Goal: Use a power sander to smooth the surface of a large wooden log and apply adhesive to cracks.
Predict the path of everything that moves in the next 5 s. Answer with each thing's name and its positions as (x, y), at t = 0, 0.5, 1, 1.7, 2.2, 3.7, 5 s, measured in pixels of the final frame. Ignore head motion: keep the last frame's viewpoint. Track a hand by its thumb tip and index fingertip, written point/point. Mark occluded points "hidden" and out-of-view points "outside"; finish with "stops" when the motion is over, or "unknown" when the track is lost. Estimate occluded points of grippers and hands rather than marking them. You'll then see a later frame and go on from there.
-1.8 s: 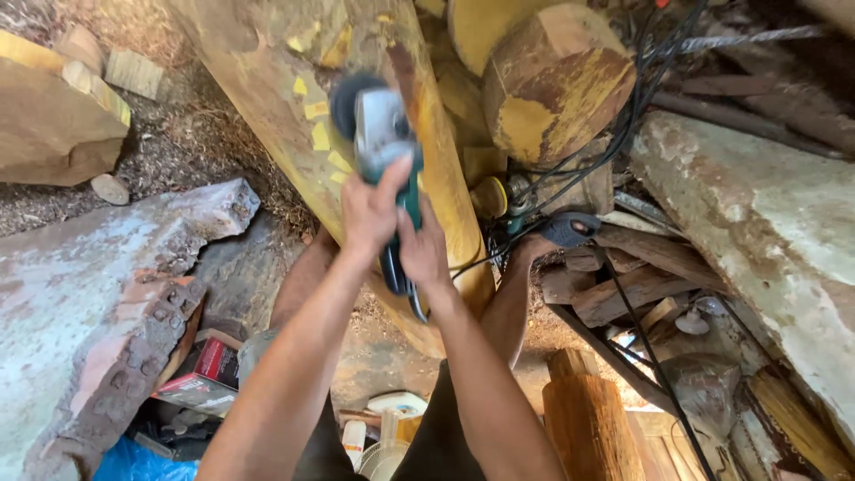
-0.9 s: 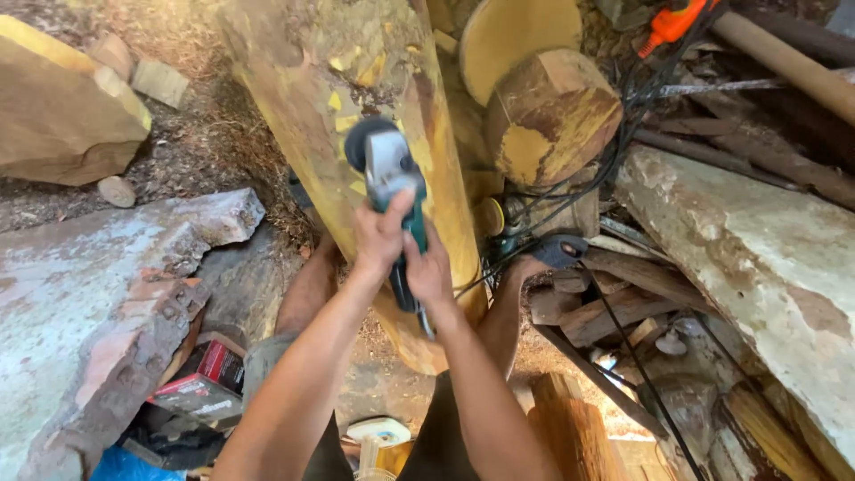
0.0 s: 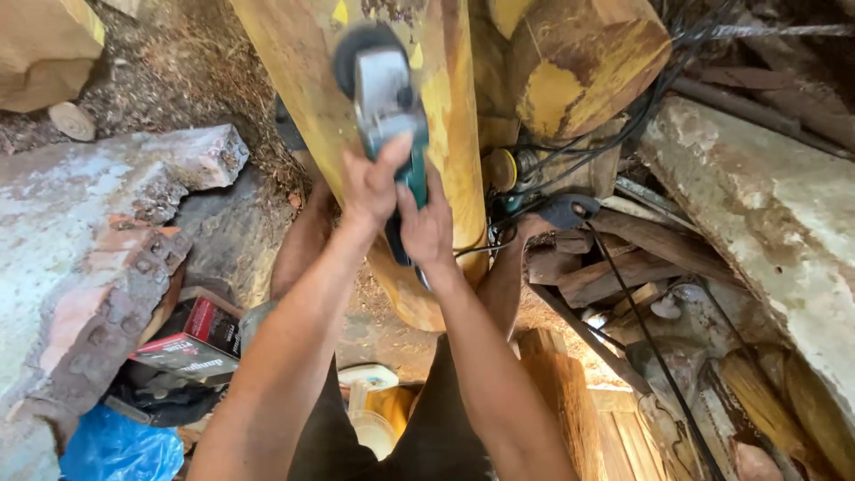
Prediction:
teal angle grinder sander: (393, 140) (394, 163) (389, 161) (400, 158) (414, 209) (420, 170) (419, 111)
left hand: (403, 145)/(405, 137) (401, 172)/(402, 154) (397, 174)/(398, 163) (408, 167)/(410, 157) (426, 216)/(421, 208) (438, 168)/(430, 167) (442, 97)/(427, 110)
right hand: (400, 184)/(418, 153) (396, 211)/(420, 179) (390, 213)/(417, 180) (399, 205)/(426, 176) (408, 245)/(429, 220) (420, 209)/(434, 183) (416, 148)/(429, 131)

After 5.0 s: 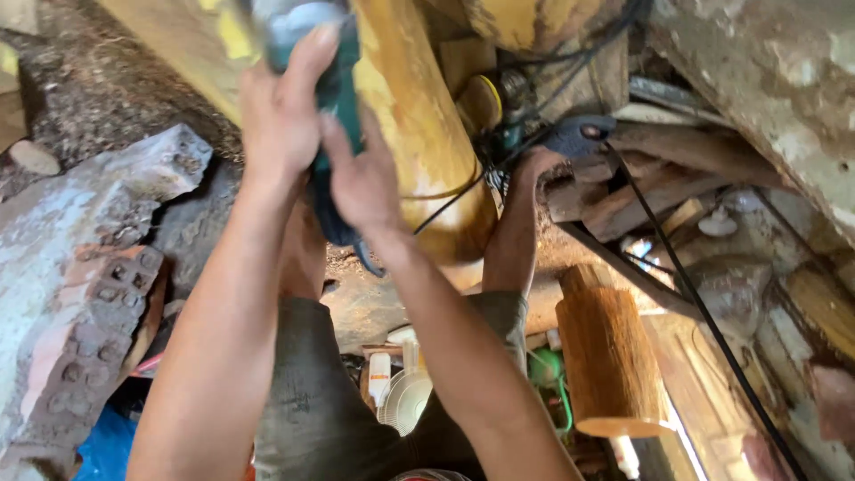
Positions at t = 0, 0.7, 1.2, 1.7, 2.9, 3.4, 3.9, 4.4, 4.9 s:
teal angle grinder sander: (318, 73) (427, 249) (437, 272) (473, 260) (365, 284) (359, 277) (371, 274) stops
left hand: (325, 50)/(330, 69) (440, 261)/(425, 236) (433, 300)/(425, 261) (463, 306)/(444, 250) (353, 292)/(357, 268) (346, 290)/(350, 264) (361, 284)/(360, 262) stops
right hand: (330, 120)/(352, 93) (437, 267)/(429, 259) (442, 311)/(450, 284) (487, 307)/(482, 289) (374, 214)/(351, 164) (364, 231)/(350, 175) (373, 241)/(369, 177) (342, 170)/(286, 105) (378, 192)/(326, 155)

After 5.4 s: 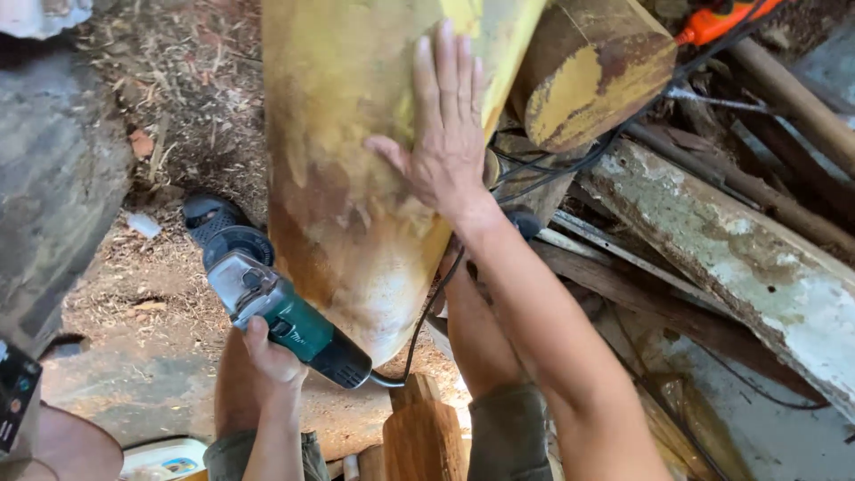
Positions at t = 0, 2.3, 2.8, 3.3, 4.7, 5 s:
right hand: (362, 153)/(407, 67) (392, 234)/(411, 157) (336, 159)/(309, 87) (363, 159)/(340, 68) unknown

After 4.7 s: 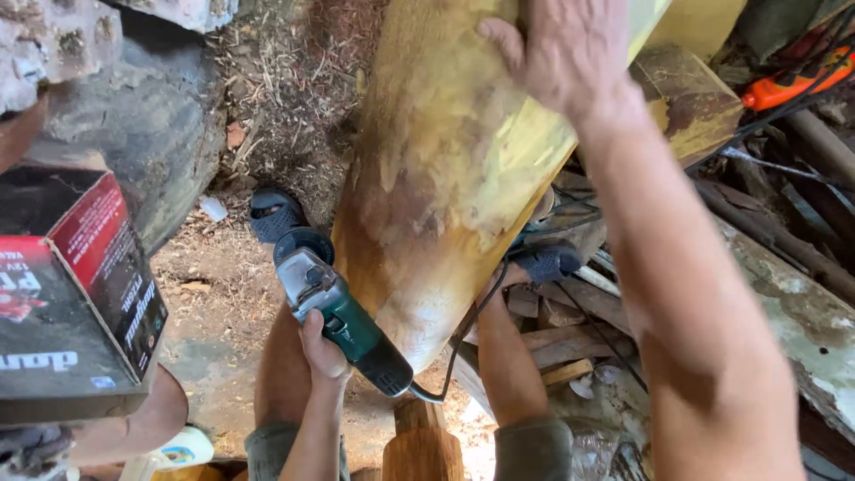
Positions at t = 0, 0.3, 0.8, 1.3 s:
teal angle grinder sander: (334, 313) (330, 315) (335, 319) (343, 332)
left hand: (314, 315)/(321, 291) (308, 317)/(320, 292) (311, 319)/(322, 294) (316, 335)/(335, 310)

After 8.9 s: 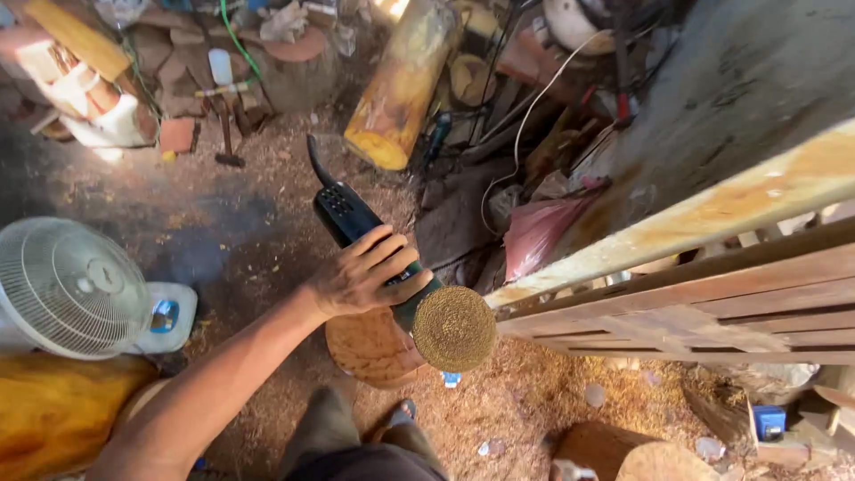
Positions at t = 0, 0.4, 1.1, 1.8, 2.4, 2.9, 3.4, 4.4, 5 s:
teal angle grinder sander: (394, 274) (297, 248) (238, 93) (355, 64) (354, 80) stops
small white glue bottle: (574, 472) (561, 393) (419, 143) (444, 35) (428, 39) (427, 32) (425, 36) (425, 42) (442, 52)
left hand: (409, 279)/(429, 272) (300, 266)/(306, 232) (250, 110)/(250, 101) (367, 64)/(355, 67) (362, 78)/(356, 83) stops
right hand: (593, 463)/(621, 463) (547, 391)/(567, 389) (414, 146)/(426, 141) (441, 37)/(447, 33) (424, 39)/(429, 38) (423, 31)/(428, 31) (422, 34)/(425, 34) (422, 43)/(424, 42) (444, 50)/(445, 52)

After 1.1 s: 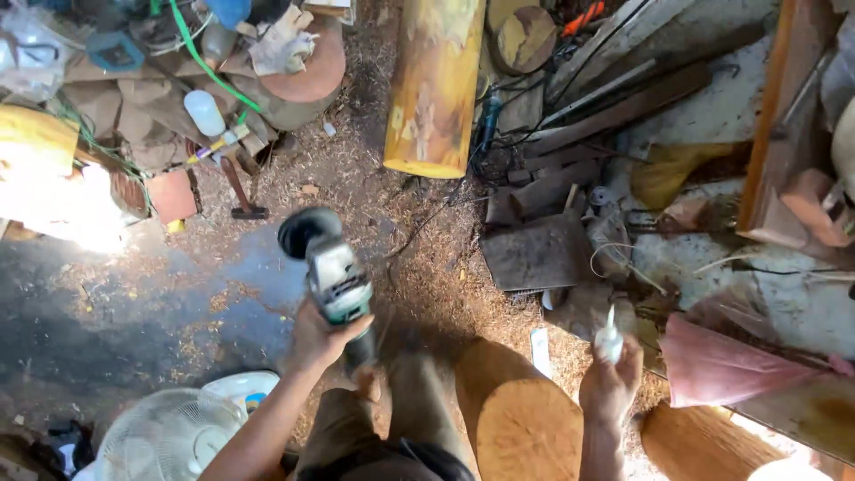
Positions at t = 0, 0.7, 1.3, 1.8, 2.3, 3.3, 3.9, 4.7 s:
teal angle grinder sander: (341, 291) (406, 92) (391, 93) (386, 96) (387, 96) (391, 94) (390, 95) (390, 103)
small white glue bottle: (608, 341) (519, 20) (476, 4) outside (472, 0) (474, 9) (498, 23) (488, 20)
left hand: (368, 321)/(357, 294) (424, 93)/(404, 93) (403, 91)/(393, 95) (396, 95)/(386, 98) (398, 94)/(386, 96) (401, 92)/(390, 95) (399, 94)/(389, 96) (399, 101)/(390, 104)
right hand: (604, 348)/(617, 336) (516, 26)/(523, 17) (472, 5)/outside outside outside (470, 12)/(471, 8) (502, 22)/(501, 20) (486, 20)/(488, 18)

